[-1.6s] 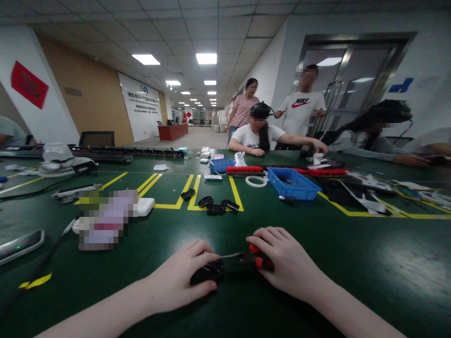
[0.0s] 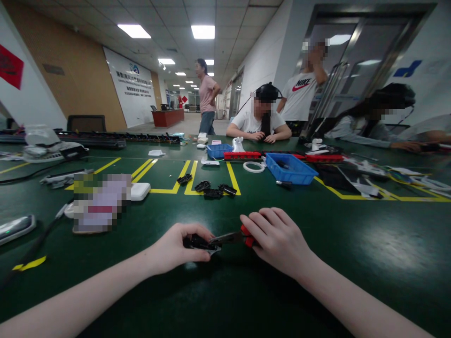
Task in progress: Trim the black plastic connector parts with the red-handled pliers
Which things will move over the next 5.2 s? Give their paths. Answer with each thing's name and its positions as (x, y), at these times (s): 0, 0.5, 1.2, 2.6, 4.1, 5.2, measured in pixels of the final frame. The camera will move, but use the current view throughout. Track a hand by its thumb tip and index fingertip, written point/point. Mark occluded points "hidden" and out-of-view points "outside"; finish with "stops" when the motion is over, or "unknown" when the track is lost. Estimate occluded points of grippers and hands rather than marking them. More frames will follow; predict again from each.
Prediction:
black plastic connector: (202, 244) (203, 247) (208, 253) stops
left hand: (209, 256)/(214, 243) (209, 259)/(214, 246) (208, 242)/(222, 245) (210, 247)/(210, 252) (209, 260)/(220, 241) (208, 252)/(218, 246)
right hand: (254, 231)/(241, 219) (254, 231)/(240, 222) (252, 235)/(240, 224) (247, 242)/(239, 231) (252, 248)/(245, 242) (254, 245)/(246, 238)

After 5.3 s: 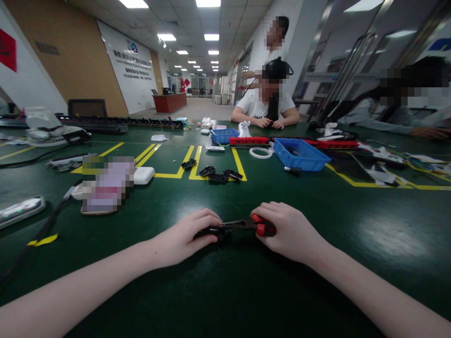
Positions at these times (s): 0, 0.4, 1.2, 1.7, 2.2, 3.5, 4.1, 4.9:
left hand: (215, 236)/(226, 230) (215, 238)/(226, 231) (216, 236)/(228, 228) (217, 239)/(229, 229) (215, 241)/(222, 225) (220, 251)/(224, 231) (218, 247)/(224, 232) (219, 245)/(227, 225)
right hand: (261, 228)/(253, 223) (260, 229)/(253, 223) (261, 228)/(253, 220) (263, 226)/(255, 216) (265, 227)/(254, 217) (261, 229)/(248, 218) (265, 226)/(251, 215) (276, 214)/(250, 204)

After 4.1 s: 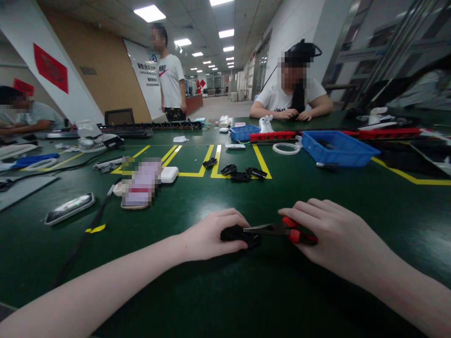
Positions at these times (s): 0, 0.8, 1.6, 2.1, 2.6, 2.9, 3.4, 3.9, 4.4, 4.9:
red-handled pliers: (283, 231) (287, 225) (300, 222) (305, 224) (303, 228) (300, 233) (310, 230) (309, 218) (304, 239) (306, 238)
black plastic connector: (240, 235) (241, 233) (256, 234) (256, 235) (257, 236) (257, 234) (256, 235) (255, 224) (247, 220) (249, 219)
left hand: (246, 247)/(251, 232) (246, 246)/(254, 226) (261, 245)/(270, 225) (258, 244)/(268, 226) (261, 246)/(269, 226) (260, 246)/(270, 223) (259, 245)/(271, 225) (252, 227)/(269, 221) (251, 225)/(257, 210) (264, 269)/(266, 263)
right hand: (299, 229)/(280, 216) (312, 216)/(280, 204) (317, 212)/(294, 205) (325, 218)/(299, 207) (319, 222)/(295, 208) (316, 222)/(292, 208) (330, 228)/(306, 214) (327, 217)/(305, 199) (316, 238)/(299, 224) (324, 233)/(306, 225)

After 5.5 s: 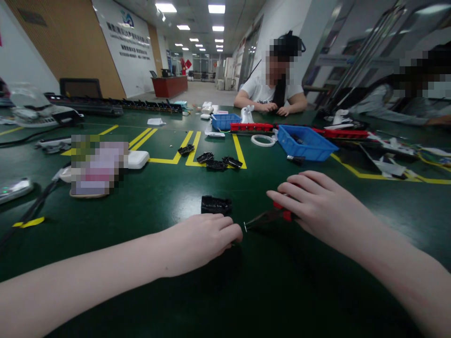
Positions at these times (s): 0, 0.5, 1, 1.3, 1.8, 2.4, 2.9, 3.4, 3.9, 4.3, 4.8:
red-handled pliers: (277, 213) (281, 210) (274, 211) (272, 210) (271, 209) (264, 218) (265, 210) (256, 207) stops
small metal pin: hidden hidden hidden (227, 245) (228, 224) (228, 218) hidden hidden hidden hidden hidden
left hand: (225, 244)/(237, 242) (219, 251)/(236, 244) (226, 251)/(234, 243) (219, 241)/(222, 235) (221, 227)/(222, 229) (224, 220)/(223, 224) (221, 208)/(224, 209) (221, 222)/(224, 207) (222, 227)/(228, 210) stops
right hand: (290, 202)/(270, 195) (294, 211)/(277, 197) (284, 216)/(270, 197) (283, 215)/(269, 197) (274, 216)/(265, 200) (269, 222)/(263, 215) (268, 217)/(264, 210) (263, 213)/(258, 207) stops

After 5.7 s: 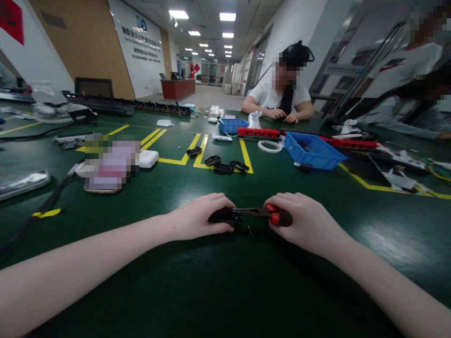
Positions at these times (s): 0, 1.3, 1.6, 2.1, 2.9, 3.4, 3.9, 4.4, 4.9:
red-handled pliers: (267, 213) (267, 215) (267, 216) (270, 209) (279, 215) stops
black plastic connector: (225, 216) (224, 217) (224, 218) (225, 218) (227, 216) (225, 213) (230, 225) stops
left hand: (231, 228)/(237, 212) (230, 232)/(238, 214) (229, 232)/(236, 216) (230, 230)/(235, 215) (242, 213)/(226, 224) (238, 213)/(227, 222) (241, 237)/(240, 221) stops
right hand: (273, 218)/(267, 212) (279, 217)/(266, 208) (280, 218)/(267, 209) (265, 220)/(267, 202) (254, 235)/(250, 236) (255, 222)/(254, 225) (247, 225)/(245, 227) stops

